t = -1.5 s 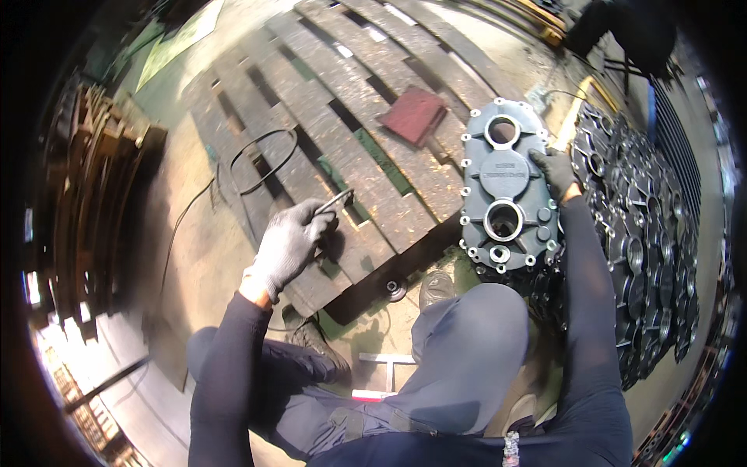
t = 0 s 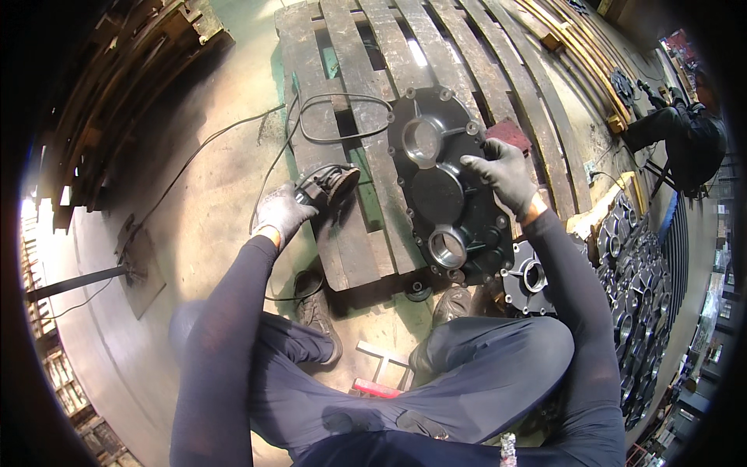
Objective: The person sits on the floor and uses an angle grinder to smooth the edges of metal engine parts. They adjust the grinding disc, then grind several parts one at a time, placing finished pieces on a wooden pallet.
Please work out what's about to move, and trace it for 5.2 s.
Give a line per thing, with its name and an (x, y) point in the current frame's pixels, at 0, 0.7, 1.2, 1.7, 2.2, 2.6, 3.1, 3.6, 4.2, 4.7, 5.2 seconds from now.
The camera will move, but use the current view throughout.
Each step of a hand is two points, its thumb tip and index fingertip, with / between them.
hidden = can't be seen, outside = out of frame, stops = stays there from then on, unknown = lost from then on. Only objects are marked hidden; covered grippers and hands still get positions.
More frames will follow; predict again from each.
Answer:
gray cast metal gearbox cover: (445, 190) (454, 177) stops
angle grinder with wire wheel: (310, 194) (328, 182) (336, 187) (312, 197) stops
gray power cord with plug: (327, 123) (345, 111) (421, 124) (434, 245) (388, 259) (388, 248) (407, 250) (407, 254) (444, 254) (467, 224) (469, 215)
left hand: (313, 213)/(294, 193) (348, 197)/(336, 169) (415, 172)/(405, 161) (560, 272)/(561, 258) (505, 277)/(507, 276) (515, 249)/(519, 248) (532, 245)/(534, 247) (501, 273)/(497, 260) (509, 274)/(517, 262) (516, 258)/(520, 240) (515, 256)/(515, 240)
right hand: (466, 161)/(467, 156) (514, 165)/(518, 161) (555, 259)/(544, 256) (582, 256)/(567, 256) (574, 263)/(567, 264) (558, 220)/(557, 223) (552, 228)/(550, 231) (560, 224)/(558, 225) (587, 213)/(586, 215) (617, 200)/(617, 196) (602, 173)/(602, 171)

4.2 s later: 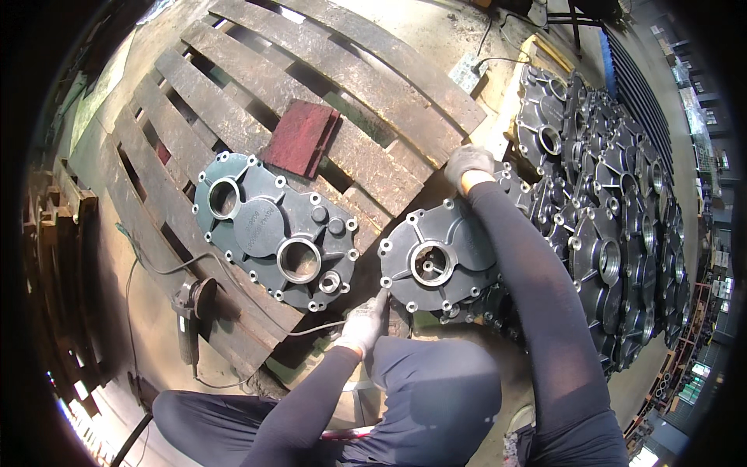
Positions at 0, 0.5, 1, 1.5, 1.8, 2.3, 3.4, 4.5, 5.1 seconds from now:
angle grinder with wire wheel: (188, 326) (188, 326) (188, 326) (188, 326) (188, 326) (188, 326) (188, 326) (105, 391) (81, 384)
gray power cord with plug: (286, 332) (281, 305) (270, 317) (276, 325) (273, 327) (273, 332) (244, 269) stops
left hand: (374, 313)/(383, 290) (371, 292)/(369, 264) (374, 287)/(369, 263) (366, 288)/(373, 259) (367, 286)/(371, 258) (362, 291)/(363, 260) (215, 420)/(205, 409) (126, 450)/(113, 435) unknown
right hand: (461, 162)/(466, 162) (516, 103)/(515, 96) (478, 78)/(478, 75) (477, 73)/(475, 71) (471, 72)/(471, 71) (464, 76)/(466, 73) (291, 321)/(286, 306) (280, 426)/(285, 414) (281, 412)/(286, 400)

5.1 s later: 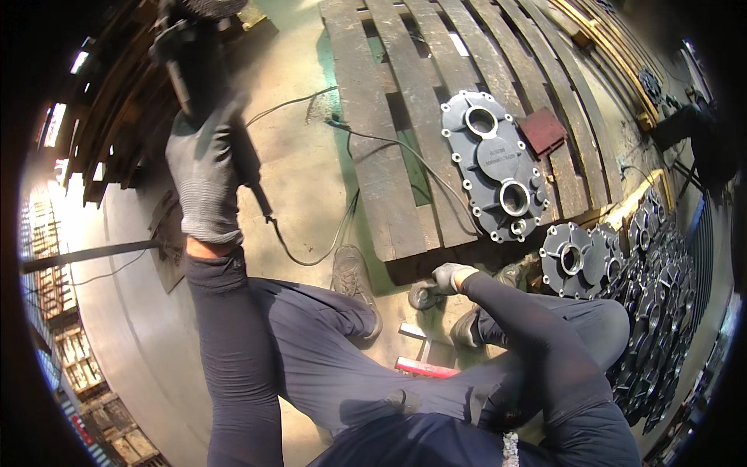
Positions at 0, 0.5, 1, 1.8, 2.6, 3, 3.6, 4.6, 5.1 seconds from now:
gray cast metal gearbox cover: (498, 165) (498, 165) (498, 165) (498, 165) (498, 165) (495, 160) (483, 158) (405, 158) (405, 158)
angle grinder with wire wheel: (210, 93) (217, 95) (182, 105) (474, 145) (607, 218) (629, 216) (605, 217) (556, 219) (512, 282)
gray power cord with plug: (414, 158) (363, 179) (465, 289) (438, 294) stops
left hand: (220, 103)/(227, 95) (212, 114)/(219, 94) (187, 133)/(201, 106) (507, 206)/(491, 177) (599, 280)/(598, 238) (495, 132)/(508, 122) (463, 123)/(470, 122) (567, 283)/(554, 257) (518, 352)/(489, 325)
right hand: (431, 291)/(439, 283) (339, 158)/(342, 140) (437, 343)/(434, 339) (512, 199)/(499, 197) (655, 211)/(643, 206) (665, 183)/(644, 179) (629, 171)/(612, 173) (581, 210)/(563, 205) (523, 281)/(515, 280)

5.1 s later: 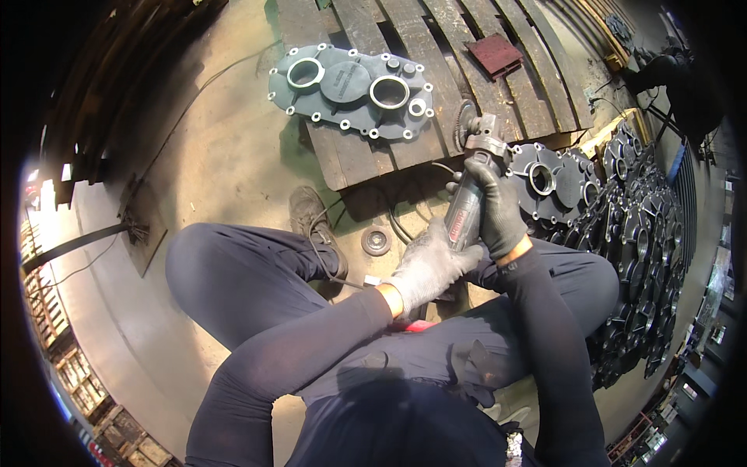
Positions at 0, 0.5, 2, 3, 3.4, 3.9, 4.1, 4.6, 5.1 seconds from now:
angle grinder with wire wheel: (472, 189) (444, 182) (423, 174) (423, 168) (419, 165) (423, 167) (427, 162) (426, 156) (420, 152)
left hand: (481, 251)/(445, 229) (452, 239)/(427, 229) (430, 230)/(425, 228) (428, 223)/(422, 223) (431, 219)/(421, 222) (430, 222)/(421, 221) (434, 215)/(420, 221) (430, 212)/(417, 216) (432, 208)/(416, 212)
right hand: (470, 160)/(464, 167) (434, 164)/(436, 170) (405, 178)/(423, 164) (406, 172)/(424, 164) (403, 170)/(420, 159) (407, 172)/(423, 159) (411, 166)/(428, 154) (410, 161)/(431, 152) (406, 157)/(425, 148)

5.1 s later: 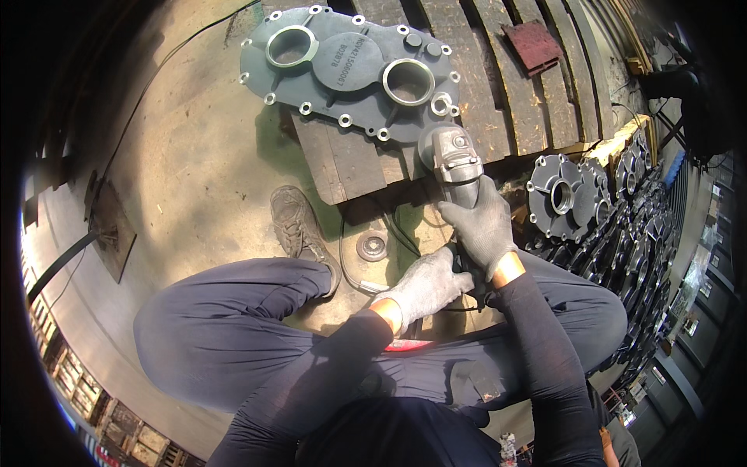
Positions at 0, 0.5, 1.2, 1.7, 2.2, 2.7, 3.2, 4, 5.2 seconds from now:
angle grinder with wire wheel: (462, 196) (466, 203) (474, 205) (469, 204) (467, 218) (460, 222) (461, 213) (466, 222) (509, 166)
left hand: (473, 280)/(446, 268) (472, 284)/(447, 273) (478, 288)/(451, 277) (478, 287)/(451, 278) (477, 294)/(452, 292) (477, 291)/(454, 291) (477, 286)/(451, 287) (484, 292)/(456, 290) (490, 256)/(464, 249)
right hand: (445, 205)/(467, 188) (446, 210)/(469, 196) (454, 214)/(475, 200) (451, 214)/(473, 199) (450, 232)/(468, 209) (446, 233)/(461, 203) (445, 226)/(459, 198) (452, 233)/(464, 205) (494, 168)/(510, 152)

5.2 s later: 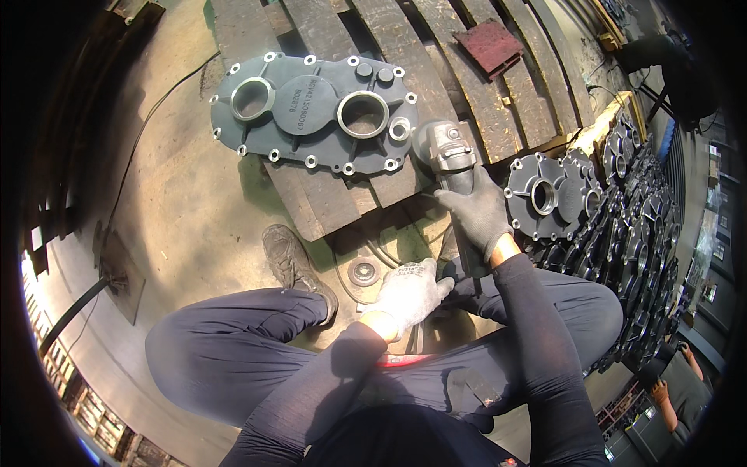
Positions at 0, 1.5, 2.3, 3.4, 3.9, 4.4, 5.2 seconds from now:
gray cast metal gearbox cover: (314, 113) (318, 107) (310, 116) (302, 135) (301, 134) (302, 133) (295, 143)
angle grinder with wire wheel: (461, 189) (493, 183) (494, 179) (454, 181) (453, 181) (455, 182) (466, 173)
left hand: (449, 281)/(427, 275) (366, 126)/(338, 116) (350, 119)/(351, 95) (329, 143)/(337, 116) (328, 143)/(336, 116) (328, 141)/(335, 115) (321, 162)/(333, 137)
right hand: (443, 194)/(462, 174) (474, 184)/(492, 170) (478, 182)/(491, 161) (437, 189)/(454, 166) (436, 191)/(452, 167) (440, 191)/(457, 169) (446, 183)/(459, 158)

